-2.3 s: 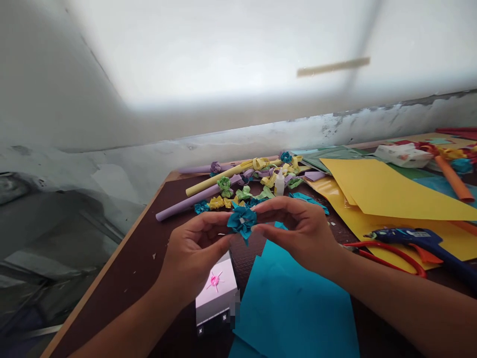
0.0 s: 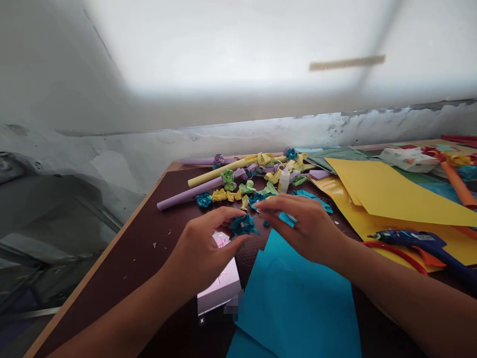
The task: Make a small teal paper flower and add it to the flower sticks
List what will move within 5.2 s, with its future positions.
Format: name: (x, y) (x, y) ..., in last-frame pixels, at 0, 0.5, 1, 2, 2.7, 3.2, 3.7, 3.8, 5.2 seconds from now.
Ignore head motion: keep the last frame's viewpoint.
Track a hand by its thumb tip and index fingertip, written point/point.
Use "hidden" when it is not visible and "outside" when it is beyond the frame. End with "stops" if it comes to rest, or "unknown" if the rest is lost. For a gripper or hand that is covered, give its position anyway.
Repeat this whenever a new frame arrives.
teal paper flower: (242, 225) (245, 223) (246, 222) (251, 226) (254, 231) (256, 228) (249, 219) (248, 223) (252, 225)
left hand: (250, 235)/(247, 217) (249, 238)/(247, 212) (251, 238)/(250, 209) (247, 230)/(246, 227) (251, 245)/(252, 238) (250, 230)/(245, 229) (254, 225)/(245, 211) (259, 229)/(249, 212) (258, 232)/(246, 212)
right hand: (265, 217)/(255, 212) (259, 220)/(255, 226) (250, 231)/(249, 219) (263, 234)/(256, 235) (266, 236)/(260, 237) (268, 232)/(262, 237) (264, 227)/(259, 229) (258, 231)/(257, 231) (264, 226)/(257, 227)

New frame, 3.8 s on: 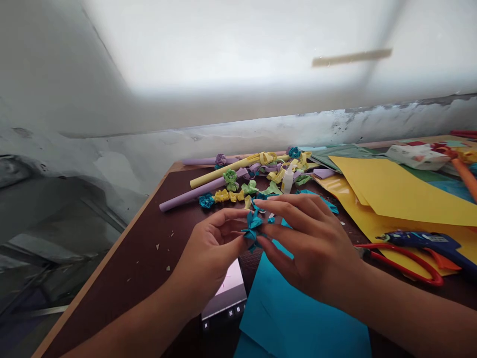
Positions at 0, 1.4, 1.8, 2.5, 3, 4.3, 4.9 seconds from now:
teal paper flower: (253, 226) (257, 228) (251, 223) (259, 224) (257, 228) (259, 237) (257, 234)
left hand: (263, 232)/(253, 214) (263, 234)/(250, 213) (258, 224)/(243, 206) (263, 230)/(252, 222) (261, 230)/(259, 227) (257, 236)/(260, 258) (253, 238)/(269, 239)
right hand: (263, 234)/(261, 234) (268, 228)/(261, 229) (258, 235)/(260, 225) (267, 229)/(259, 208) (270, 231)/(271, 229) (284, 251)/(269, 256) (286, 252)/(266, 250)

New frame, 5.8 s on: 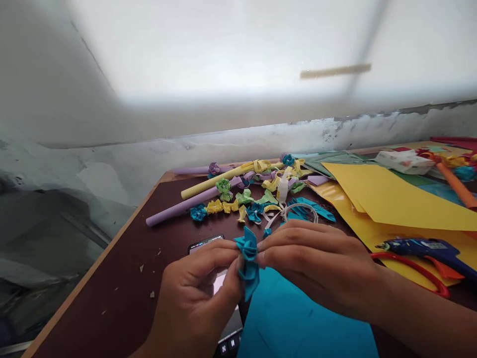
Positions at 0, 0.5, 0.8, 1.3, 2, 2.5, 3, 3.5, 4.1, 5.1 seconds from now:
teal paper flower: (248, 261) (253, 257) (254, 259) (256, 263) (256, 259) (248, 251) (248, 243) (248, 238) (246, 236) (252, 239)
left hand: (247, 259)/(265, 260) (251, 257)/(270, 258) (251, 262)/(268, 263) (251, 268)/(270, 275) (251, 256)/(263, 261) (249, 253)/(263, 253) (245, 251)/(257, 252) (244, 249)/(258, 246) (246, 244)/(257, 244) (247, 249)/(257, 248)
right hand: (273, 267)/(258, 269) (264, 263)/(261, 262) (265, 264)/(259, 264) (266, 268)/(262, 268) (262, 259)/(262, 265) (258, 254)/(257, 252) (250, 248)/(243, 252) (249, 251)/(247, 251) (248, 248)/(254, 242) (254, 253)/(258, 252)

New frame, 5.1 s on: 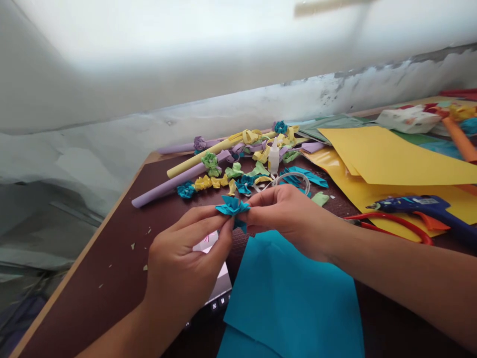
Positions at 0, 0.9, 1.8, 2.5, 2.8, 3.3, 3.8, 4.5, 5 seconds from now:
teal paper flower: (234, 210) (234, 212) (228, 212) (230, 223) (232, 231) (234, 233) (228, 230) (225, 211) (227, 219)
left hand: (230, 221)/(240, 218) (231, 223)/(240, 221) (226, 214)/(232, 208) (230, 227)/(239, 238) (228, 226)/(236, 231) (238, 234)/(247, 236) (240, 235)/(241, 233) (223, 216)/(225, 213) (234, 217)/(236, 209)
right hand: (235, 224)/(241, 222) (233, 224)/(242, 223) (238, 215)/(237, 215) (238, 217)/(238, 223) (239, 224)/(240, 228) (239, 233)/(239, 231) (237, 234)/(240, 236) (231, 222)/(228, 219) (242, 219)/(242, 225)

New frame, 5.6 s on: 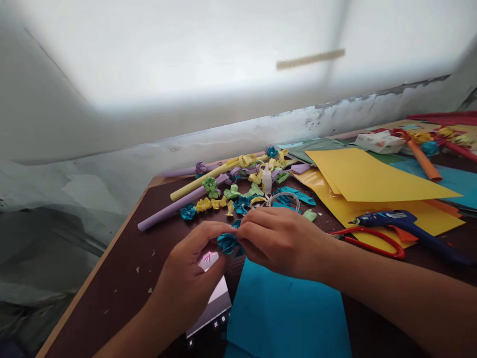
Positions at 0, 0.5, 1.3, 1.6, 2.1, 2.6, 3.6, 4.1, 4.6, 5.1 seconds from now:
teal paper flower: (230, 242) (228, 247) (236, 248) (235, 243) (229, 245) (235, 224) (230, 229) (228, 230) (246, 207) hidden
small white tie strip: hidden hidden (244, 214) hidden hidden hidden (232, 225) stops
left hand: (234, 247)/(238, 233) (236, 251)/(238, 240) (222, 256)/(229, 244) (221, 251)/(233, 244) (211, 234)/(219, 222) (221, 229)/(217, 221) (217, 231)/(219, 227) (217, 234)/(218, 225) (208, 224)/(209, 222) (214, 233)/(215, 230)
right hand: (242, 241)/(243, 243) (241, 248)/(244, 250) (245, 207)/(255, 218) (237, 227)/(233, 226) (242, 249)/(228, 236) (243, 231)/(234, 224) (241, 214)/(260, 234) (241, 229)/(242, 235) (242, 206)/(238, 212) (230, 248)/(227, 211)

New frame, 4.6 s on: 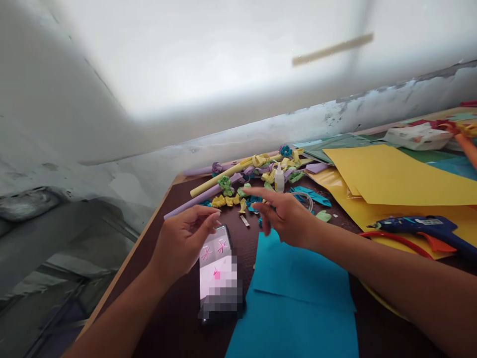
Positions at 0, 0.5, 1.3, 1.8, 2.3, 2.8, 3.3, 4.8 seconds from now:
left hand: (220, 218)/(221, 217) (226, 226)/(227, 224) (195, 224)/(197, 215) (208, 233)/(210, 212) (207, 225)/(208, 217) (214, 230)/(219, 227) (217, 233)/(221, 232) (203, 219)/(201, 213)
right hand: (251, 203)/(248, 209) (240, 241)/(238, 207) (255, 222)/(305, 226) (237, 275)/(247, 261) (242, 328)/(242, 290) (238, 280)/(252, 269) (239, 273)/(246, 264) (276, 198)/(270, 194)

